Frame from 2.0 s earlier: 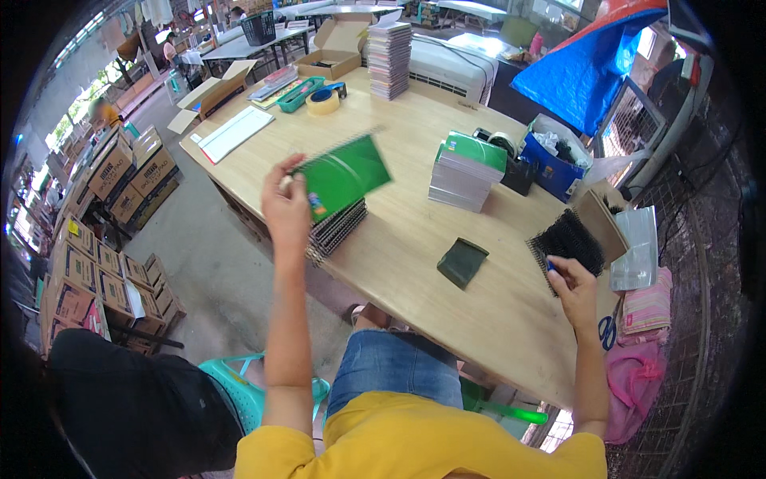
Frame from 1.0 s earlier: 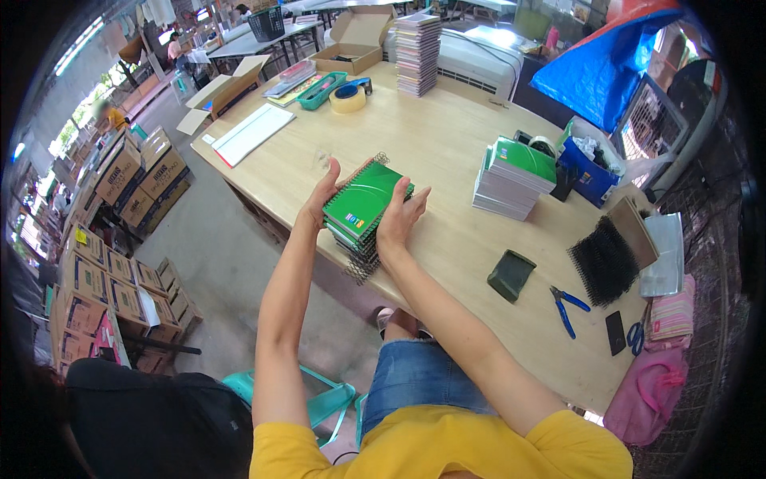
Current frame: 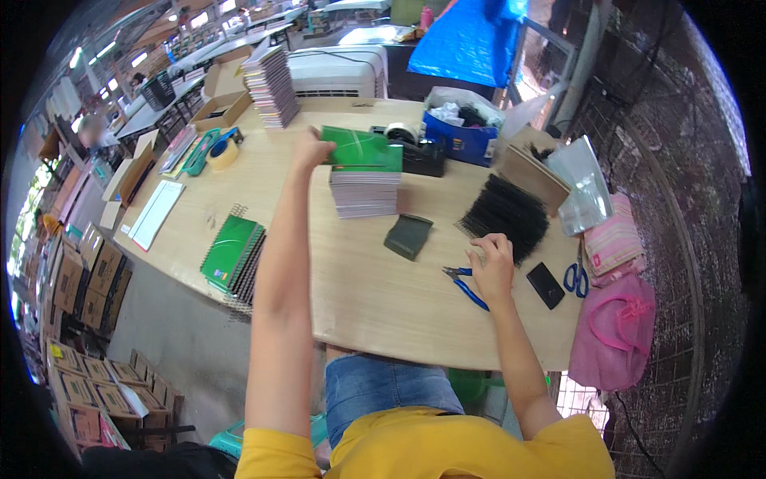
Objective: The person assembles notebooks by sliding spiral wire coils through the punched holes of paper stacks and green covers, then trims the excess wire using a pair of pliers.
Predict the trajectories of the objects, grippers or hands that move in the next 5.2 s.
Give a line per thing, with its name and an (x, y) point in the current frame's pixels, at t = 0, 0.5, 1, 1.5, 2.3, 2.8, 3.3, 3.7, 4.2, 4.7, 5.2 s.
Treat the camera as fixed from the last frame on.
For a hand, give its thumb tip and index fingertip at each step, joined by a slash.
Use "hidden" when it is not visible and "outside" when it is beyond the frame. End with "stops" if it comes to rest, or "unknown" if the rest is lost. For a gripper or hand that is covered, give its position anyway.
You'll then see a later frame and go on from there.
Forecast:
green notebook: (356, 147) (396, 291) (402, 294) (400, 294) (402, 295) (412, 292) (406, 295) (396, 306) (396, 307) (407, 308) (408, 308)
dark green rubber pad: (408, 236) (408, 236) (408, 236) (408, 236) (408, 236) (408, 236) (408, 236) (411, 246) (433, 290) (426, 297) (418, 286)
black spiral wire coil: hidden hidden hidden (471, 286) (460, 287) (459, 294) (458, 301) (457, 306) (461, 320) (440, 315) (431, 300)
black spiral wire coil: hidden (473, 239) (470, 255) (463, 285) stops
left hand: (327, 142)/(317, 137) (372, 302)/(382, 280) (391, 289)/(388, 283) (389, 289)/(386, 285) (392, 290)/(389, 284) (402, 286)/(396, 280) (397, 291)/(391, 282) (404, 304)/(384, 291) (403, 307)/(383, 296) (412, 310)/(387, 290) (387, 301)/(374, 277)
right hand: (465, 255)/(472, 245) (484, 247)/(484, 229) (487, 250)/(478, 234) (448, 289)/(442, 281) (437, 291)/(433, 274) (441, 298)/(432, 263) (439, 251)/(450, 232) (439, 262)/(396, 236) (450, 286)/(433, 290) (446, 299)/(440, 284) (436, 281)/(433, 284)

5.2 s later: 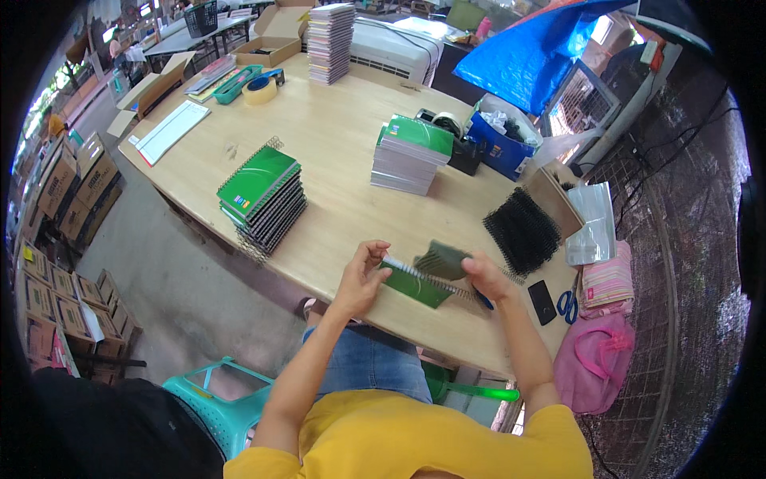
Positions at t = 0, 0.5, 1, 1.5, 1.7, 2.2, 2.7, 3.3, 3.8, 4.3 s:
green notebook: (415, 284) (408, 285) (417, 293) (416, 299) (423, 297) (255, 183) (262, 178) stops
green notebook: (420, 134) (420, 134) (420, 134) (420, 134) (420, 134) (420, 134) (420, 134) (412, 132) (412, 285) (416, 291)
blue-handled pliers: (482, 297) (474, 267) (486, 260) (444, 271) (446, 271) (471, 278) (466, 273) (490, 262) (501, 261) (501, 261)
dark green rubber pad: (442, 261) (420, 256) stops
black spiral wire coil: (434, 283) (420, 271) (431, 280) (431, 283) (438, 281) (268, 192) (271, 191) stops
black spiral wire coil: (511, 275) (511, 275) (511, 275) (511, 275) (511, 275) (511, 275) (511, 275) (511, 275) (511, 249) (511, 286)
left hand: (392, 274)/(385, 247) (382, 272)/(369, 239) (398, 272)/(379, 225) (398, 275)/(377, 230) (396, 271)/(390, 237) (300, 145)/(297, 144) (309, 156)/(312, 151) (387, 123)/(372, 123) (365, 288)/(394, 266) (402, 284)/(401, 279)
right hand: (448, 264)/(440, 268) (460, 271)/(473, 249) (473, 273)/(484, 247) (440, 272)/(432, 250) (445, 276)/(439, 255) (473, 290)/(480, 269) (460, 295)/(467, 268) (453, 278)/(461, 251) (482, 239)/(485, 229) (463, 295)/(461, 287)

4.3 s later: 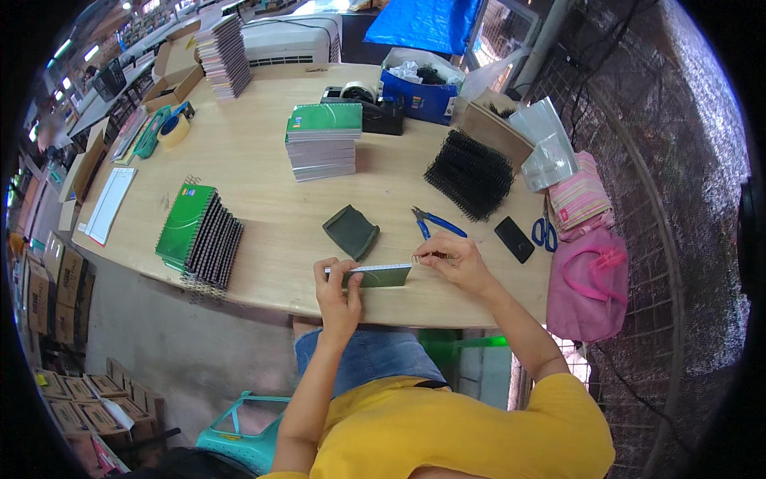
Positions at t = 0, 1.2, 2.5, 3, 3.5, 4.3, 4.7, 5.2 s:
blue-handled pliers: (431, 223) (431, 223) (431, 223) (431, 223) (431, 223) (415, 217) (356, 253) (378, 242)
dark green rubber pad: (351, 231) (351, 231) (410, 253) (390, 250) (393, 246) (373, 245) stops
black spiral wire coil: (443, 259) (425, 264) (430, 274) (413, 267) (396, 271) (378, 259) (388, 267) (383, 256)
left hand: (357, 272)/(354, 267) (363, 275)/(349, 269) (380, 275)/(353, 258) (376, 269)/(354, 254) (356, 270)/(342, 249) (340, 270)/(310, 236) (349, 268)/(319, 234) (343, 263)/(312, 230)
right hand: (423, 263)/(418, 255) (383, 255)/(371, 226) (422, 241)/(402, 246) (400, 245)/(397, 246) (392, 252)/(392, 253) (417, 236)/(425, 205) (385, 245)/(364, 233) (399, 255)/(386, 216)

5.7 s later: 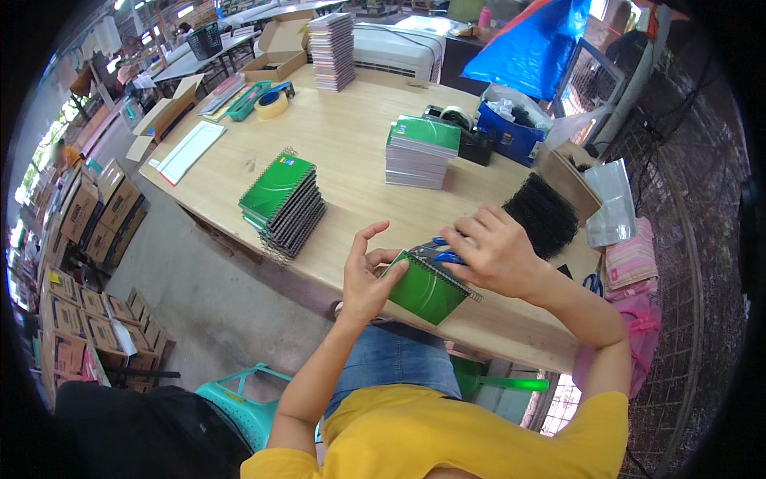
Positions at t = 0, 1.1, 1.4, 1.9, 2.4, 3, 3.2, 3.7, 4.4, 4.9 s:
green notebook: (427, 289) (281, 177) stops
green notebook: (426, 133) (426, 133) (426, 133) (431, 140) (416, 280) (422, 278) stops
blue-handled pliers: (440, 251) (487, 255) (499, 253) stops
dark green rubber pad: (446, 254) (446, 254) (446, 254) (446, 254) (446, 254) (446, 254) (446, 254) (446, 254) (446, 254) (465, 260)
black spiral wire coil: (443, 274) (270, 160) (266, 165) stops
black spiral wire coil: hidden hidden hidden hidden (512, 238) (487, 265) (487, 269) (487, 275) (471, 278) (478, 299)
left hand: (409, 264)/(387, 225) (281, 211)/(271, 183) (395, 140)/(378, 125) (395, 137)/(381, 106) (407, 280)/(400, 267) (416, 277)/(406, 265) (416, 275)/(407, 264) (417, 276)/(408, 264) (421, 279)/(408, 267) (430, 282)/(406, 260)
right hand: (453, 262)/(449, 238) (490, 268)/(499, 248) (440, 288)/(453, 249) (522, 238)/(529, 232) (515, 244)/(511, 228) (474, 271)/(471, 262) (471, 276)/(469, 267) (467, 285)/(464, 274) (456, 280)/(456, 246) (474, 274)/(460, 270)

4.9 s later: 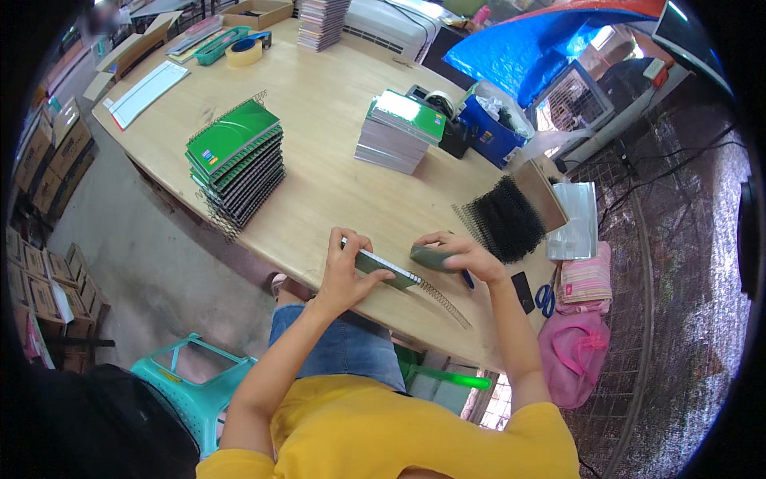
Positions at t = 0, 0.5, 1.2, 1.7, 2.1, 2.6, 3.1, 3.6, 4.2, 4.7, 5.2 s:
green notebook: (383, 268) (398, 278) (400, 282) (387, 287) (391, 295) (388, 297) (224, 132) (236, 137) stops
green notebook: (409, 115) (409, 115) (409, 115) (409, 115) (409, 115) (409, 115) (409, 115) (409, 115) (410, 116) (425, 206) (398, 211)
blue-handled pliers: (466, 275) (466, 275) (466, 275) (459, 254) (418, 255) (417, 265) (500, 241) (455, 273) (461, 270) stops
dark green rubber pad: (434, 257) (419, 271) (422, 250) (395, 264) stops
black spiral wire coil: (440, 298) (434, 293) (418, 283) (405, 270) (411, 284) (410, 283) (241, 117) (248, 152) stops
left hand: (389, 274)/(367, 247) (401, 283)/(379, 252) (372, 265)/(370, 238) (372, 270)/(361, 219) (379, 276)/(366, 225) (378, 275)/(363, 224) (264, 59)/(272, 69) (301, 104)/(311, 94) (391, 106)/(372, 99) (408, 174)/(459, 140) (381, 209)/(394, 196)
right hand: (440, 272)/(422, 265) (438, 278)/(417, 268) (423, 257)/(405, 242) (456, 264)/(471, 243) (435, 265)/(428, 236) (431, 272)/(423, 250) (500, 250)/(499, 232) (454, 287)/(461, 264) (462, 283)/(477, 259) (456, 225)/(490, 196) (457, 227)/(463, 217)

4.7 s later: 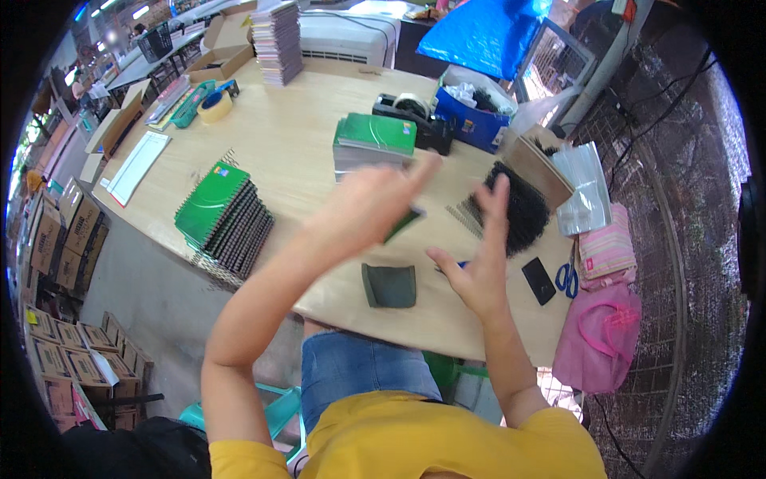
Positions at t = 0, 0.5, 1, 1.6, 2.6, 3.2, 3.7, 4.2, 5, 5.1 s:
green notebook: (400, 224) (388, 227) (392, 229) (398, 231) (406, 231) (398, 249) (406, 249) (397, 245) (404, 257) (401, 254)
dark green rubber pad: (389, 285) (389, 285) (389, 285) (389, 285) (384, 287) (446, 225) (423, 241) (434, 227) (408, 223) (395, 228)
black spiral wire coil: hidden (465, 219) (465, 218) (451, 228) (458, 234) (443, 256) (432, 256) (414, 245) (415, 253) (413, 253)
left hand: (377, 194)/(418, 145) (371, 229)/(380, 214) (388, 222)/(387, 213) (394, 224)/(392, 218) (398, 222)/(396, 216) (399, 249)/(388, 233) (406, 252)/(397, 219) (381, 238)/(376, 222) (373, 236)/(371, 215) (371, 235)/(367, 211)
right hand: (438, 234)/(468, 194) (457, 226)/(461, 214) (455, 222)/(455, 212) (434, 229)/(430, 222) (379, 293)/(410, 262) (450, 234)/(432, 229) (435, 241)/(419, 234) (431, 238)/(415, 222) (412, 229)/(399, 219) (414, 226)/(399, 215)

